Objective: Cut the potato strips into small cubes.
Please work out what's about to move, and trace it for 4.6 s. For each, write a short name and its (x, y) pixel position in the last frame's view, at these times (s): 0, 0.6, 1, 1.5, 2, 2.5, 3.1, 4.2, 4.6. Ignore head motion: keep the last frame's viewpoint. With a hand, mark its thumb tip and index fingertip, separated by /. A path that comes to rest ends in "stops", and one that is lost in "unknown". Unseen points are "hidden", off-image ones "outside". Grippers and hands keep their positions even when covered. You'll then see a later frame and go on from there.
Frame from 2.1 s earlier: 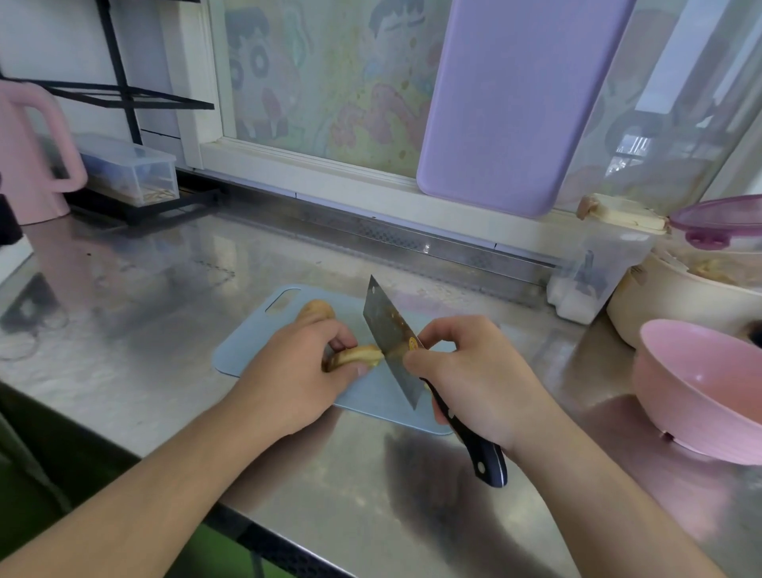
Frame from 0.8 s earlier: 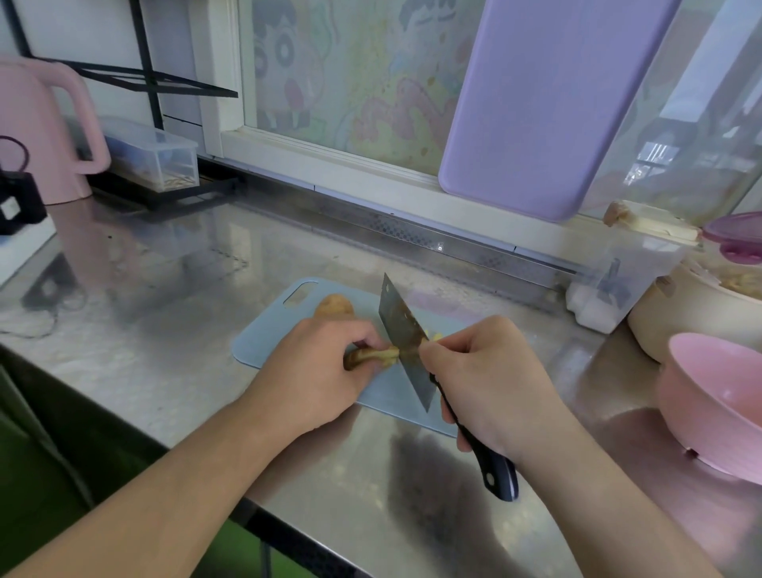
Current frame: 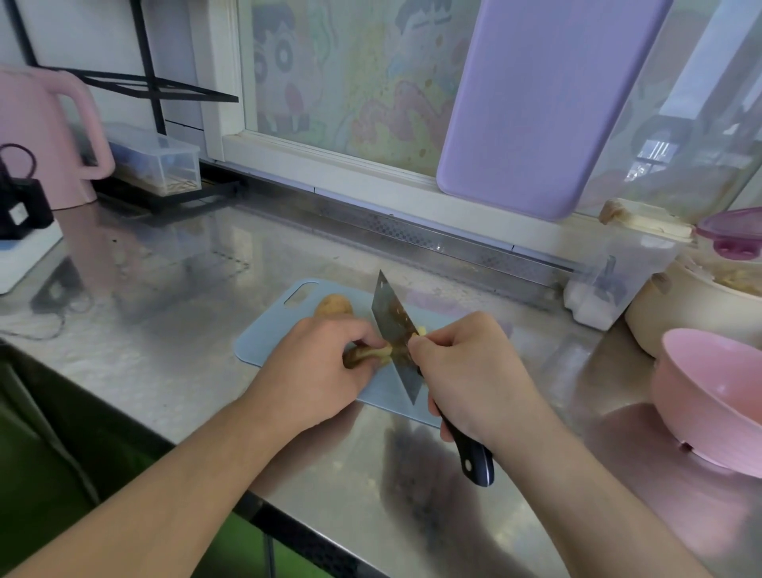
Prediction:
cleaver with black handle: (414, 359) (426, 351) (420, 357) (423, 355) (414, 358) (414, 372) (430, 365) stops
left hand: (379, 356)/(383, 349) (381, 358)/(387, 354) (369, 349)/(381, 351) (375, 363)/(382, 354) (374, 353)/(371, 355) (370, 361)/(371, 357) (386, 366)/(385, 357) (381, 360)/(382, 362) (384, 367)/(384, 368)
right hand: (424, 340)/(436, 378) (435, 333)/(453, 380) (429, 335)/(449, 382) (437, 341)/(462, 382) (425, 337)/(450, 380) (426, 349)/(437, 386) (439, 343)/(453, 384) (441, 341)/(462, 389) (437, 341)/(464, 391)

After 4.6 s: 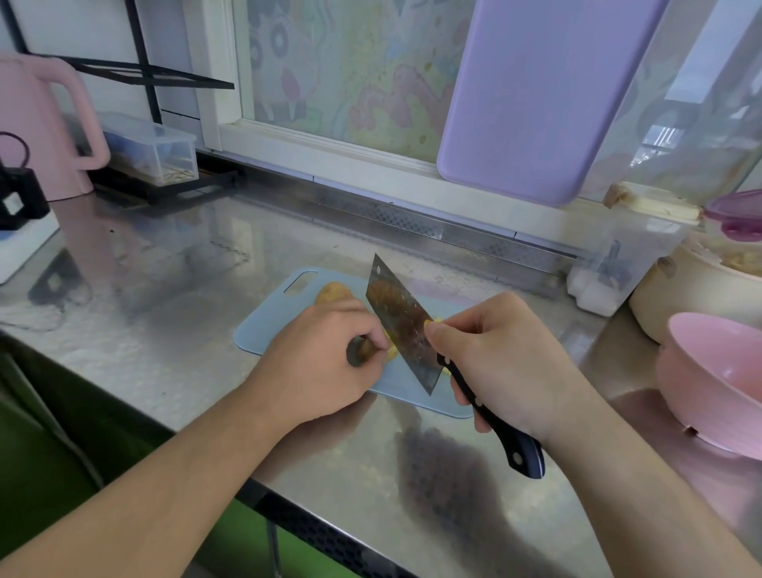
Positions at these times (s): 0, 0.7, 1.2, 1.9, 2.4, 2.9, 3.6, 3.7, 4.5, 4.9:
cleaver with black handle: (430, 348) (428, 348) (406, 342) (424, 356) (424, 337) (419, 345) (416, 351) (418, 352) (410, 356) (415, 357)
right hand: (438, 325)/(465, 376) (437, 324)/(460, 373) (419, 326)/(439, 369) (432, 333)/(457, 376) (432, 317)/(445, 365) (429, 321)/(446, 376) (428, 328)/(442, 378) (426, 327)/(445, 377) (424, 335)/(449, 377) (428, 333)/(451, 378)

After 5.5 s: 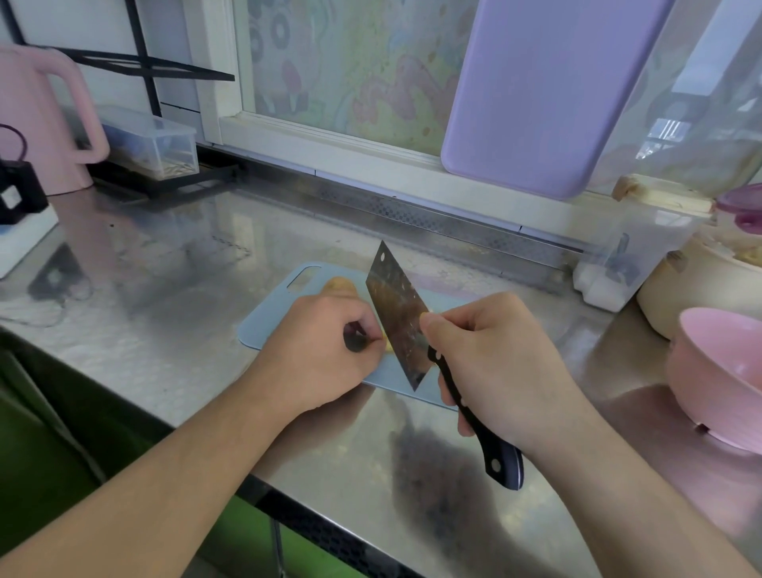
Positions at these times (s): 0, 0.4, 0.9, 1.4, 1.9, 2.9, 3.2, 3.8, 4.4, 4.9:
cleaver with black handle: (421, 346) (424, 341) (415, 354) (421, 349) (419, 350) (430, 354) (432, 347) (417, 358) (422, 360) (434, 319)
bunch of cut potato strips: (386, 343) (387, 342) (383, 347) (384, 344) (381, 343) (387, 344) (385, 341) (377, 341) (384, 337) (421, 332)
left hand: (379, 343)/(380, 346) (380, 344)/(377, 348) (380, 346)/(377, 349) (378, 345)/(378, 341) (375, 345)/(376, 342) (384, 347)/(384, 342) (372, 339)/(376, 336) (366, 340)/(368, 338) (378, 336)/(376, 338) (362, 316)/(379, 311)
right hand: (438, 319)/(458, 368) (438, 316)/(458, 373) (420, 329)/(447, 375) (433, 324)/(455, 372) (433, 324)/(459, 375) (441, 324)/(464, 374) (446, 318)/(471, 371) (429, 328)/(455, 378) (434, 333)/(460, 381) (439, 328)/(457, 368)

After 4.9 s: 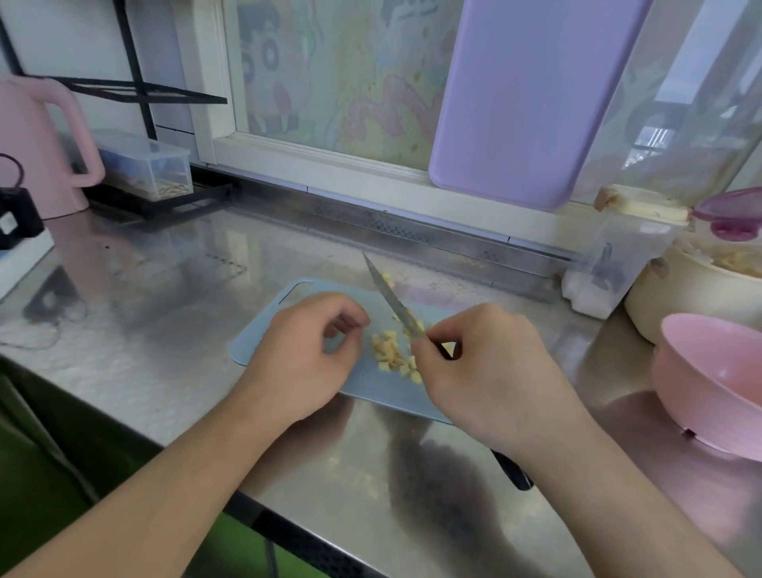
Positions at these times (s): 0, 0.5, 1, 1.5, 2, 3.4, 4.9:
cleaver with black handle: (419, 333) (413, 357) (416, 351) (421, 356) (423, 354) (430, 350) (466, 319)
left hand: (351, 331)/(368, 326) (384, 320)/(393, 318) (411, 300)/(418, 294) (432, 317)/(433, 320) (425, 279)/(430, 292) (418, 286)/(407, 320) (356, 312)/(371, 312)
right hand: (423, 341)/(442, 380) (412, 356)/(445, 366) (418, 356)/(433, 357) (423, 359)/(432, 355) (431, 358)/(460, 367) (428, 355)/(448, 357) (478, 303)/(477, 342)

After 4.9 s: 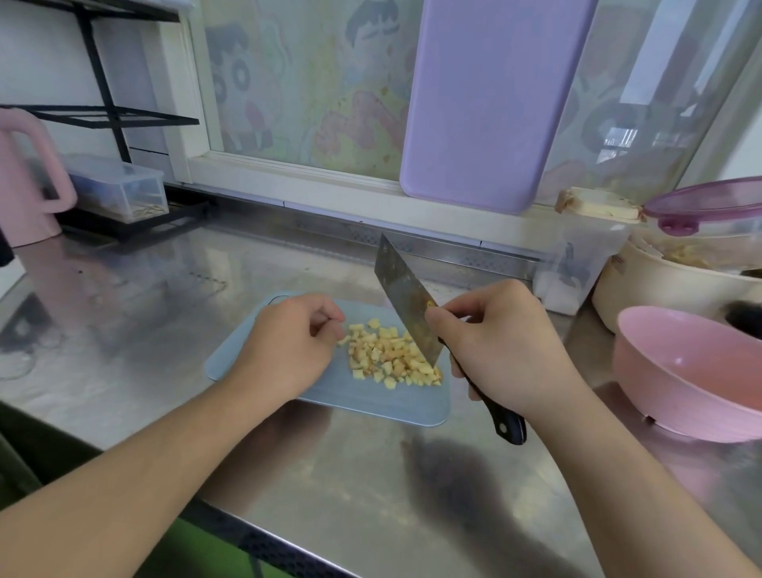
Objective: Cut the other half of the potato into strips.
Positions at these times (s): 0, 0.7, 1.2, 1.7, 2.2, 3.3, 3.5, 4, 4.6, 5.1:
cleaver with black handle: (430, 324) (388, 370) (385, 367) (381, 365) (384, 367) (387, 348) (386, 352) (385, 357) (370, 337) (359, 330)
unpeeled potato half: hidden (302, 324) (319, 352) (317, 342) (330, 346) (326, 342) (330, 343) (333, 346) (327, 344) (322, 344)
left hand: (330, 324)/(344, 323) (320, 330)/(298, 296) (340, 350)/(330, 322) (337, 362)/(320, 318) (342, 376)/(341, 314) (336, 364)/(328, 324) (339, 364)/(330, 324) (339, 363)/(332, 317) (341, 361)/(329, 322) (337, 361)/(325, 322)
right hand: (440, 309)/(441, 346) (405, 348)/(416, 381) (396, 346)/(403, 381) (391, 346)/(396, 381) (392, 351)/(395, 386) (394, 332)/(402, 376) (395, 337)/(405, 377) (394, 339)/(413, 379) (375, 318)/(390, 356) (373, 331)/(377, 345)

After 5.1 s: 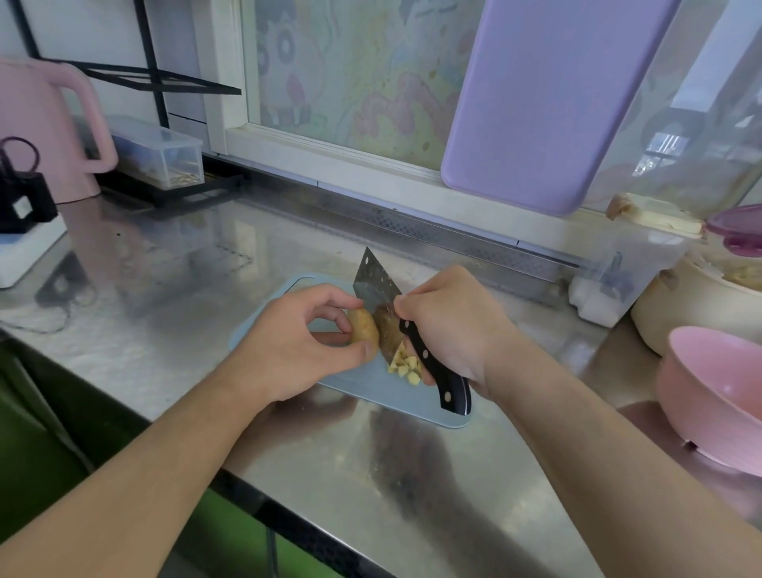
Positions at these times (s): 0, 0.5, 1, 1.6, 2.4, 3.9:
cleaver with black handle: (401, 322) (382, 321) (403, 337) (400, 322) (398, 332) (394, 315)
right hand: (415, 324)/(421, 339) (388, 307)/(385, 323) (414, 323)/(433, 362) (414, 306)/(426, 342) (407, 322)/(417, 350) (407, 301)/(411, 335)

